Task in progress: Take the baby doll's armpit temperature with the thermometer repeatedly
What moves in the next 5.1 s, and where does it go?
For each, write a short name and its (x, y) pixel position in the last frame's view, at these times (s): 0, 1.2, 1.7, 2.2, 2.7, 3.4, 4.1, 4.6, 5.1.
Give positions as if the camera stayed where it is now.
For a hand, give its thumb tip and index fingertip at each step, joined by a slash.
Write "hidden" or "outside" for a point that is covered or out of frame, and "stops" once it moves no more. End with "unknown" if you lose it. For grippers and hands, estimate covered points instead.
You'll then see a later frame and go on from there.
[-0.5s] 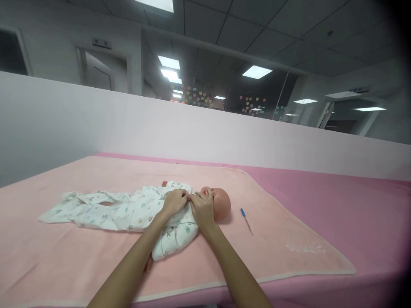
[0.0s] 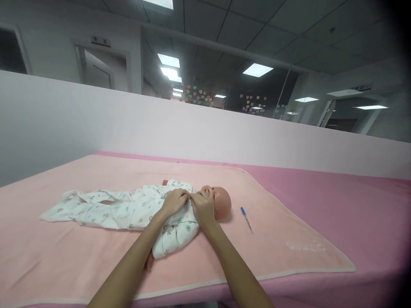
left hand: (185, 195)/(190, 199) (188, 191)/(188, 197) (188, 191)/(188, 198) (190, 197)/(191, 194) (189, 193)/(191, 196) (188, 197)/(191, 198) (190, 197)/(191, 198) (186, 191)/(185, 195) (178, 196)/(180, 193)

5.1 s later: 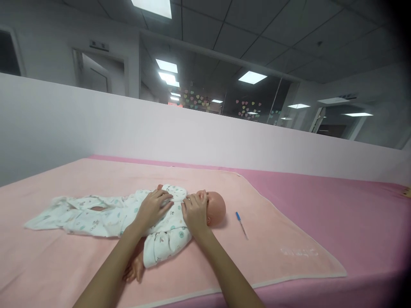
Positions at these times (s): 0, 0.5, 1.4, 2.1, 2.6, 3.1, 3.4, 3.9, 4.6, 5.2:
right hand: (184, 203)/(183, 205) (171, 202)/(170, 202) (173, 204)/(170, 206) (172, 202)/(169, 203) (173, 202)/(169, 203) (175, 201)/(170, 203) (174, 202)/(170, 205) (175, 202)/(172, 205) (170, 204)/(167, 201) (172, 204)/(166, 200)

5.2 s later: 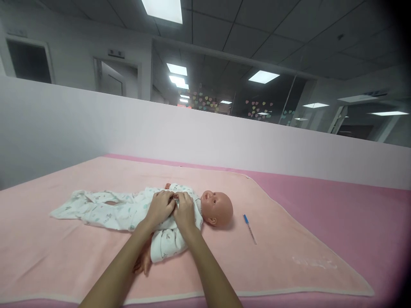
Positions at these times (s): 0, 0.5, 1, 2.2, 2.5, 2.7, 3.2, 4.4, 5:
left hand: (172, 199)/(176, 201) (170, 201)/(174, 202) (161, 200)/(167, 195) (148, 195)/(155, 195) (149, 202)/(155, 202) (149, 203)/(156, 203) (154, 197)/(159, 197) (160, 198)/(164, 198) (157, 198)/(161, 204)
right hand: (178, 202)/(173, 197) (178, 204)/(173, 198) (174, 203)/(170, 196) (164, 203)/(162, 204) (164, 203)/(162, 204) (165, 203)/(161, 203) (165, 203)/(161, 202) (162, 203)/(162, 202) (162, 202)/(159, 203)

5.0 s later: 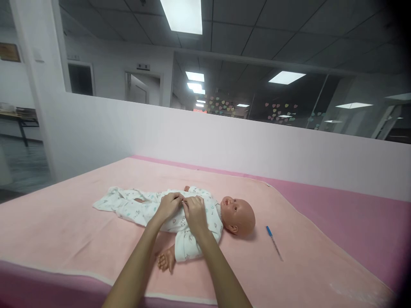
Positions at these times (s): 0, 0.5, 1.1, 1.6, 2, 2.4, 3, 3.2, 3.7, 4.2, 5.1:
left hand: (181, 198)/(184, 204) (180, 204)/(187, 201) (179, 203)/(186, 199) (179, 202)/(185, 201) (178, 203)/(185, 203) (183, 202)/(184, 205) (184, 200)/(184, 203) (184, 200)/(186, 203) (185, 199)/(187, 194) stops

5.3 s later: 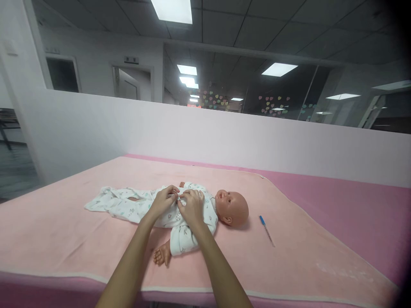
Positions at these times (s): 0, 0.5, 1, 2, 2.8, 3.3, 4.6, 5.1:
thermometer with blue cap: (266, 230) (266, 230) (266, 230) (266, 230) (266, 230) (266, 230) (268, 228) (266, 219)
left hand: (176, 195)/(180, 193) (176, 197)/(179, 193) (177, 193)/(172, 202) (169, 185)/(169, 179) (191, 194)/(193, 193) (208, 195)/(206, 199) (203, 194)/(206, 193) (199, 188)/(203, 187)
right hand: (179, 200)/(179, 198) (180, 200)/(180, 200) (180, 198)/(181, 197) (251, 191)/(248, 190) (253, 203)/(254, 205) (245, 193)/(242, 190) (268, 230)/(270, 230) (267, 215)/(267, 213)

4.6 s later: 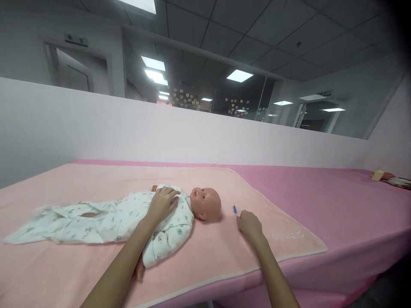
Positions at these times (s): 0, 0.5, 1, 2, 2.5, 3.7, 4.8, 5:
thermometer with blue cap: (238, 218) (236, 210) (186, 167) (174, 182) (175, 181) (172, 179) (212, 155) hidden
left hand: (177, 197)/(181, 195) (172, 192)/(177, 190) (165, 188)/(159, 174) (162, 186)/(164, 182) (161, 184)/(163, 179) (156, 184)/(159, 179) (167, 193)/(172, 193) (167, 194)/(171, 195)
right hand: (238, 219)/(240, 219) (236, 207)/(237, 205) (198, 167)/(198, 165) (191, 182)/(192, 177) (192, 181)/(193, 177) (188, 178)/(187, 175) (209, 159)/(204, 160) (200, 167)/(201, 168)

